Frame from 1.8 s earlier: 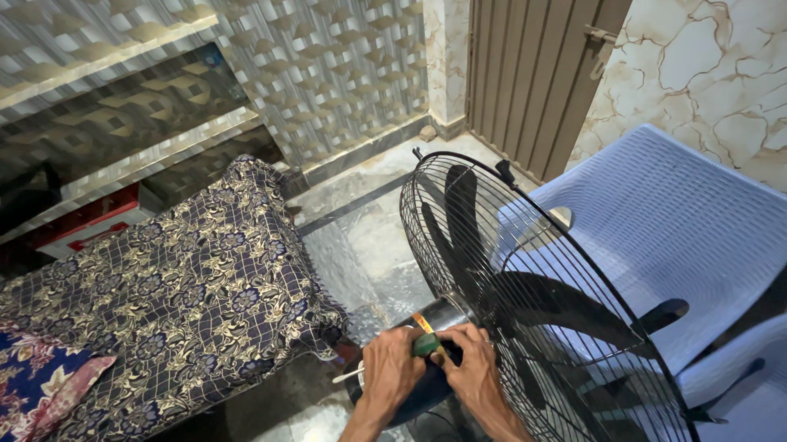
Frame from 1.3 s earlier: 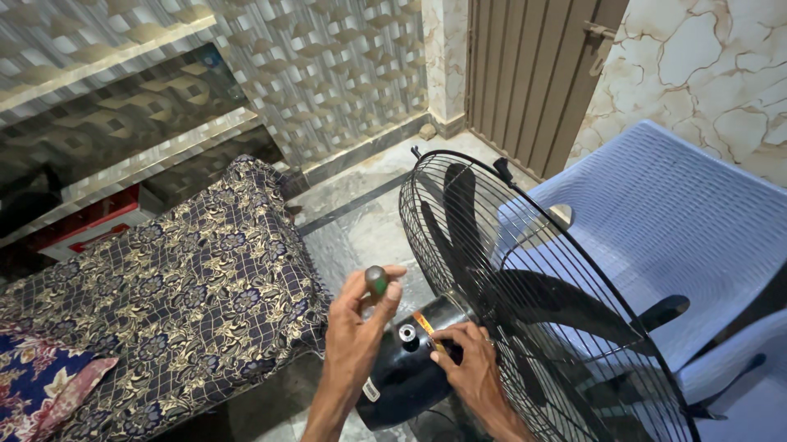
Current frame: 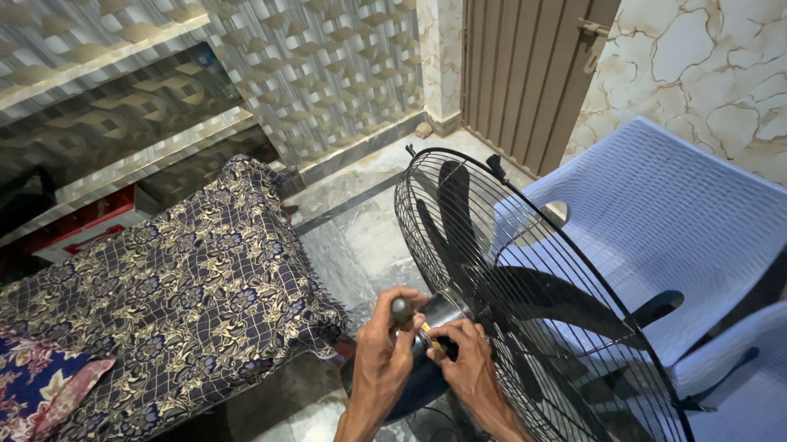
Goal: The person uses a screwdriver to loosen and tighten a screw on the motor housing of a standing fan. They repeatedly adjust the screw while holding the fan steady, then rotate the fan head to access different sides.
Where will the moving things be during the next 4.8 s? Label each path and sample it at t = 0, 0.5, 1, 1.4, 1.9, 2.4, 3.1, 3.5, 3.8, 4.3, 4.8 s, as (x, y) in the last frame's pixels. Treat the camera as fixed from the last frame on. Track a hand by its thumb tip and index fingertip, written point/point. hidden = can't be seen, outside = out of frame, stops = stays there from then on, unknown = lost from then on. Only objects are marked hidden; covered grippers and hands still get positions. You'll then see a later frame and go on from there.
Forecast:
green-handled screwdriver: (402, 312) (414, 312) (418, 315) (413, 313) (410, 314) (411, 312) (412, 315) (412, 311) stops

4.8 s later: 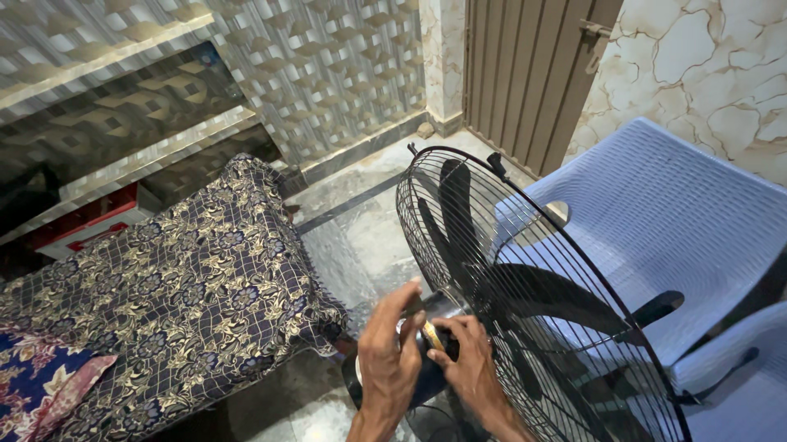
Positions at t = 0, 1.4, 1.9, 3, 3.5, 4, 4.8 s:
left hand: (410, 322)/(417, 288) (415, 317)/(417, 290) (410, 329)/(422, 291) (412, 315)/(408, 290) (415, 317)/(413, 286) (415, 328)/(426, 297) (417, 337)/(436, 300)
right hand: (428, 355)/(438, 321) (423, 376)/(441, 322) stops

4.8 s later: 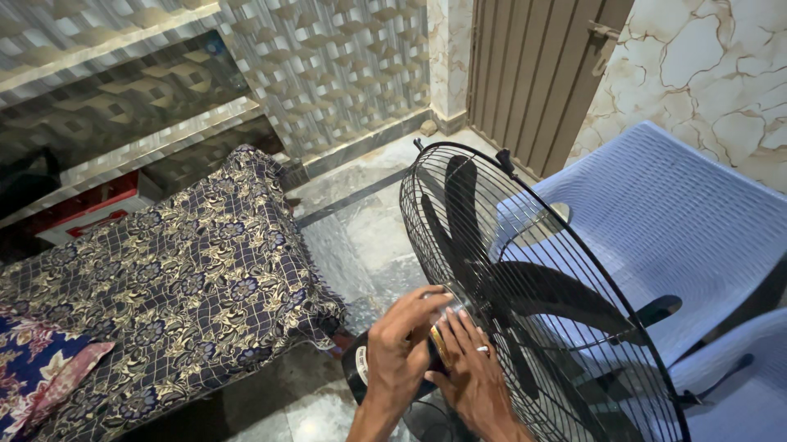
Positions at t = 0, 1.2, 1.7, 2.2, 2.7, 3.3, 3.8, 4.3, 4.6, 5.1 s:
green-handled screwdriver: (424, 303) (404, 302) (404, 300) (396, 289) (399, 299) (404, 303) (406, 304) (412, 304) stops
left hand: (420, 334)/(441, 298) (422, 284)/(418, 302) (429, 281)/(421, 312) (412, 274)/(416, 286) (424, 302)/(410, 295) (424, 306)/(413, 298) (428, 307)/(417, 300) stops
right hand: (424, 372)/(443, 324) (427, 376)/(443, 322) (426, 378)/(439, 324) (426, 380)/(440, 323) (436, 363)/(444, 333) (437, 377)/(439, 332) (437, 379)/(438, 332) (437, 379)/(439, 331) (438, 379)/(438, 330) (428, 346)/(431, 324)

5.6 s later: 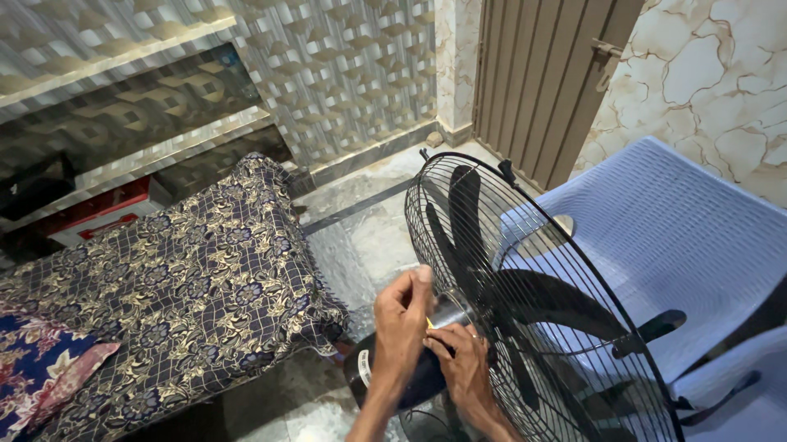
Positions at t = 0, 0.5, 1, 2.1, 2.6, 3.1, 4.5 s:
green-handled screwdriver: (414, 307) (421, 326) (420, 324) (424, 328) (423, 328) hidden hidden
left hand: (426, 276)/(428, 304) (407, 270)/(409, 316) (399, 271)/(414, 305) (408, 277)/(419, 313) (406, 277)/(416, 313) (414, 279)/(423, 315) (429, 292)/(427, 321)

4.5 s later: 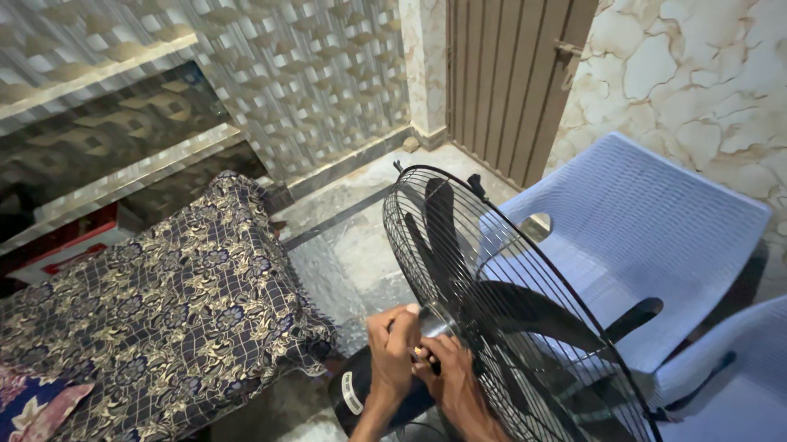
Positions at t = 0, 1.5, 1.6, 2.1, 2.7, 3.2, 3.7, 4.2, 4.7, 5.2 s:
left hand: (409, 309)/(410, 338) (392, 359)/(367, 383) (387, 356)/(365, 376) (373, 353)/(352, 365) (371, 354)/(357, 371) (372, 353)/(363, 374) (376, 359)/(364, 371) (379, 352)/(376, 365) (398, 327)/(387, 354) (392, 359)/(382, 354)
right hand: (414, 366)/(418, 342) (400, 359)/(389, 359) (397, 365)/(385, 368) (408, 411)/(415, 330) stops

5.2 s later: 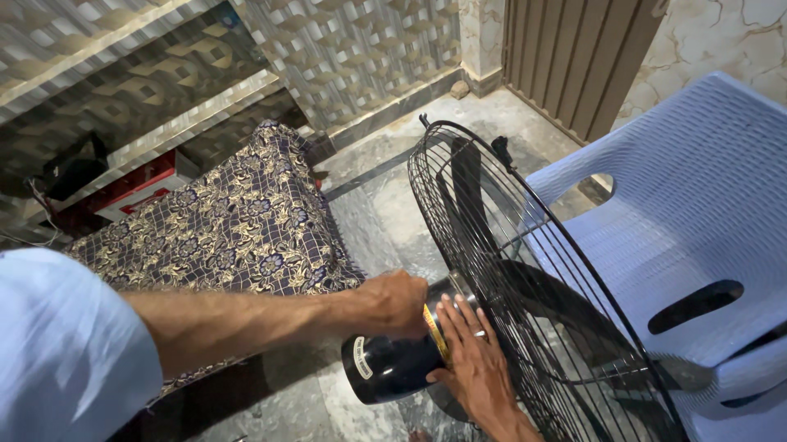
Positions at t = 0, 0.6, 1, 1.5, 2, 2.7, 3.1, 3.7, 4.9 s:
green-handled screwdriver: (392, 323) (378, 321) (369, 320) (400, 359) (452, 391) (435, 356) (458, 358) (460, 359) (384, 328)
black standing fan: (504, 302) (502, 296) (504, 291) (486, 263) (453, 257) (454, 258) (432, 265) (419, 276) (418, 280)
left hand: (412, 326)/(402, 320) (404, 326)/(392, 325) (380, 330)/(368, 315) (407, 371)/(391, 348) (462, 382)/(454, 364) (451, 371)/(435, 336) (476, 370)/(443, 340) (477, 368)/(447, 342) (356, 357)/(374, 330)
right hand: (428, 379)/(438, 304) (433, 380)/(440, 302) (440, 371)/(449, 301) (457, 341)/(449, 306) (466, 327)/(445, 309) (446, 353)/(483, 305) (454, 351)/(476, 296) (461, 349)/(470, 294) (450, 333)/(457, 298)

